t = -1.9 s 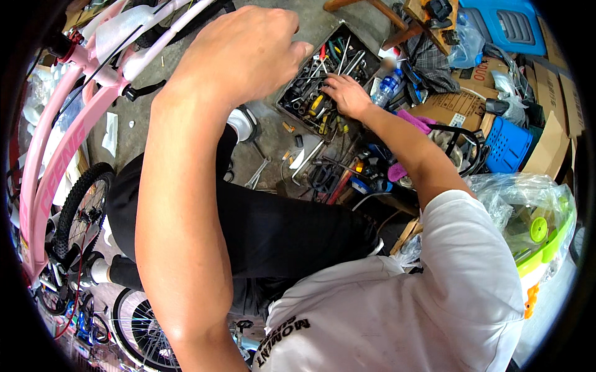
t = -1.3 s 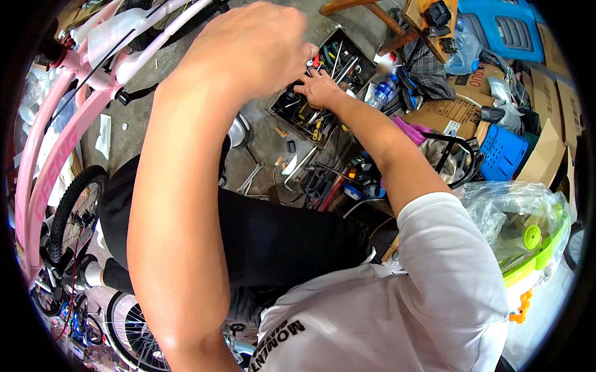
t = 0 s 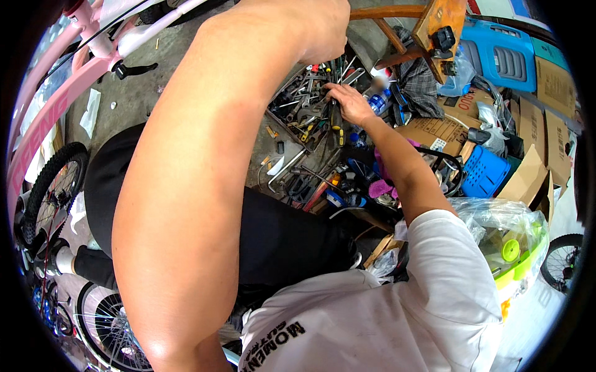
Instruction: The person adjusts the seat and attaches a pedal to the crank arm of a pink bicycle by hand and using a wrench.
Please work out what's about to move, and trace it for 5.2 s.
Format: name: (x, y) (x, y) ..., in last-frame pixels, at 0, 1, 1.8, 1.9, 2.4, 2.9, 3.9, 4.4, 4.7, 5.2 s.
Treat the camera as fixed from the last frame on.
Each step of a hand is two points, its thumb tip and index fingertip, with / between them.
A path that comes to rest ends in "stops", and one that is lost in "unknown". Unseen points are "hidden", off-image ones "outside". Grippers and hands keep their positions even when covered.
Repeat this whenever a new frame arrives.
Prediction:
left hand: (339, 44)/(312, 38) (335, 47)/(324, 29) (342, 59)/(328, 41) (336, 56)/(321, 38) (350, 59)/(335, 40) (331, 50)/(318, 35) (353, 66)/(347, 46) (370, 76)/(365, 52) (342, 74)/(338, 51) (326, 89)/(322, 67)
right hand: (341, 104)/(330, 98) (315, 82)/(312, 75) (302, 102)/(289, 94) (299, 104)/(290, 97) (293, 108)/(287, 98) (290, 77)/(288, 75) (323, 76)/(345, 79) (291, 64)/(327, 68) (291, 62)/(328, 65) (291, 63)/(322, 58)

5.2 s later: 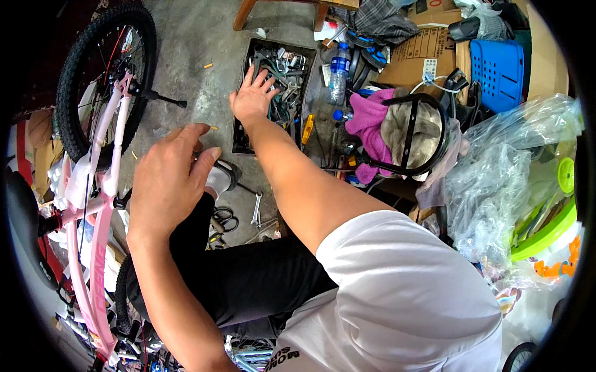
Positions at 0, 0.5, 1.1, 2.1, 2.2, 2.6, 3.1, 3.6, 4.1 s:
steel open-end wrench: hidden hidden hidden (242, 88) (189, 91) (69, 254) (143, 295) (193, 231) hidden
left hand: (211, 151)/(201, 130) (221, 139)/(210, 118) (214, 148)/(198, 138) (125, 127)/(124, 108) (82, 150)/(80, 125) (96, 314)/(87, 298) (147, 289)/(149, 277) (193, 229)/(202, 231) (196, 211)/(196, 215)
right hand: (234, 93)/(256, 67) (286, 73)/(287, 67) (282, 85)/(284, 78) (246, 68)/(234, 56) (201, 81)/(183, 66) (54, 247)/(47, 233) (109, 322)/(106, 318) (119, 279)/(113, 260) (104, 266)/(94, 254)

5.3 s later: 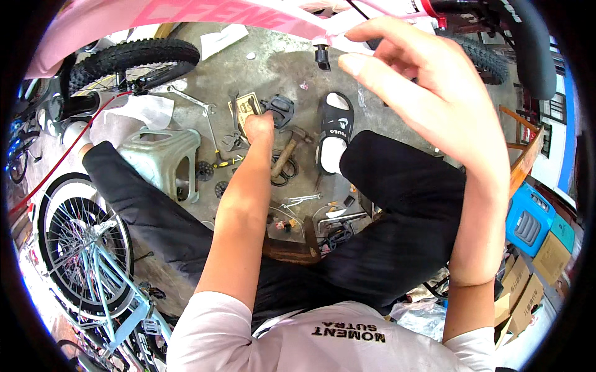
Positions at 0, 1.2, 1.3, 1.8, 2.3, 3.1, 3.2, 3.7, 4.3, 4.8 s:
steel open-end wrench: (244, 133) (195, 189) (194, 190) (223, 160) (223, 157) (256, 197) (260, 192) (267, 176) (274, 162) (269, 147)
black bicycle pedal: (278, 111) (242, 311) (244, 317) (315, 291) (327, 283) (281, 217) (241, 203) (204, 237) (381, 159) (378, 149)
left hand: (269, 113)/(260, 121) (233, 185)/(202, 182) (234, 187)/(202, 182) (283, 167)/(243, 162) (285, 169)/(247, 160) (261, 201)/(257, 194) (261, 200)/(257, 193) (282, 190)/(274, 184) (279, 173)/(273, 167) (275, 158)/(271, 153)
right hand: (354, 72)/(360, 43) (263, 200)/(226, 184) (265, 202)/(228, 188) (328, 166)/(294, 129) (332, 164)/(300, 123) (187, 128)/(198, 79) (170, 158)/(185, 110) (200, 200)/(196, 171) (329, 122)/(349, 102) (331, 100)/(356, 97)

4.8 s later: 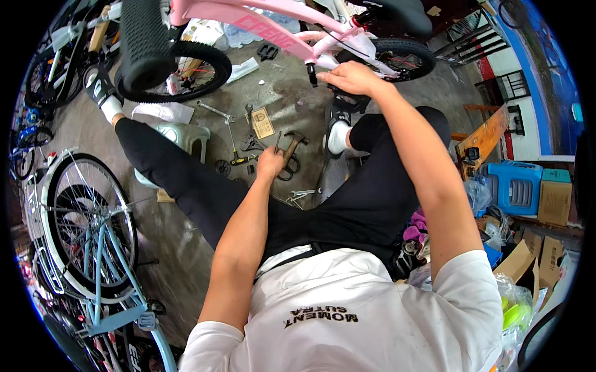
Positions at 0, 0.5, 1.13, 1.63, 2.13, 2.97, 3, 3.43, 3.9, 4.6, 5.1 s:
steel open-end wrench: (277, 145) (270, 166) (274, 170) (276, 138) (274, 125) (289, 68) (292, 67) (288, 71) (284, 91) (305, 58) (308, 58)
black bicycle pedal: (349, 99) (317, 124) (287, 116) (296, 130) (297, 116) (307, 94) (307, 93) (313, 91) stops
black bicycle crank arm: (312, 75) (312, 75) (292, 76) (301, 69) (301, 69) hidden hidden hidden hidden hidden hidden
left hand: (282, 151)/(278, 151) (273, 170)/(268, 170) (278, 174)/(275, 176) (278, 136)/(288, 147) (285, 123)/(289, 132) (294, 69)/(296, 68) (296, 70)/(297, 69) (293, 76)/(294, 76) (281, 97)/(280, 99) (315, 60)/(316, 48) (316, 56)/(310, 50)
right hand: (319, 80)/(333, 86) (306, 90)/(320, 96) (303, 75)/(283, 88) (316, 101)/(296, 112) (299, 106)/(297, 101) (301, 85)/(304, 68) (302, 84)/(306, 67) (309, 81)/(316, 63) stops

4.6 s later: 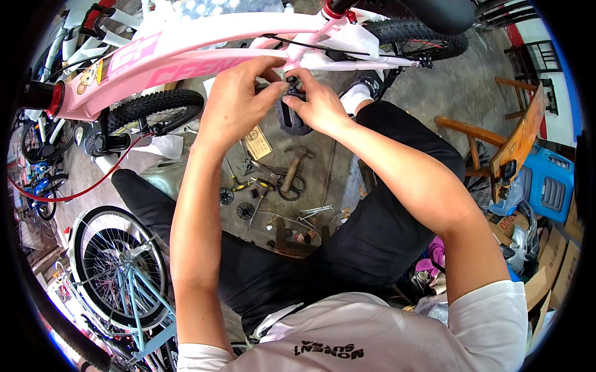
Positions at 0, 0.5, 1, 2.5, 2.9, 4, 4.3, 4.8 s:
steel open-end wrench: (265, 86) (272, 81) (267, 92) (258, 91) (277, 98) (270, 98) (264, 109) (262, 92)
left hand: (279, 85)/(280, 62) (280, 77)/(272, 66) (266, 82)/(260, 74) (242, 81)/(244, 88) (267, 94)/(289, 91) (250, 94)/(267, 89) (247, 100)/(260, 97) (238, 87)/(250, 90)

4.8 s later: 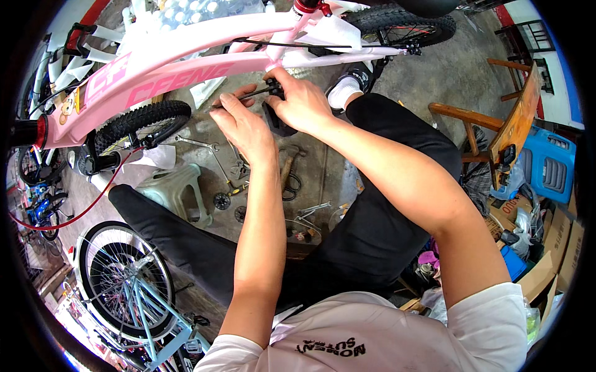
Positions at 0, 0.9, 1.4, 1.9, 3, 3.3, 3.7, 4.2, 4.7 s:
steel open-end wrench: (245, 97) (253, 120) (245, 100) hidden (287, 76) (281, 73) (271, 78) (251, 84) (247, 88)
black bicycle pedal: (278, 113) (277, 114) (281, 113) (279, 114) hidden hidden (292, 126) (286, 117) (283, 117)
left hand: (220, 94)/(233, 95) (245, 110)/(258, 104) (228, 93)/(235, 97) (264, 90)/(279, 82) (293, 81)/(278, 75) (289, 72)/(271, 72) (286, 76)/(268, 74) (267, 75)/(260, 78) (255, 76)/(252, 83)
right hand: (273, 101)/(273, 79) (267, 101)/(270, 79) (267, 101)/(270, 78) (271, 98)/(273, 78) (273, 103)/(280, 94) (271, 100)/(278, 93) (270, 94)/(276, 85) (271, 99)/(274, 80) (272, 102)/(274, 80)

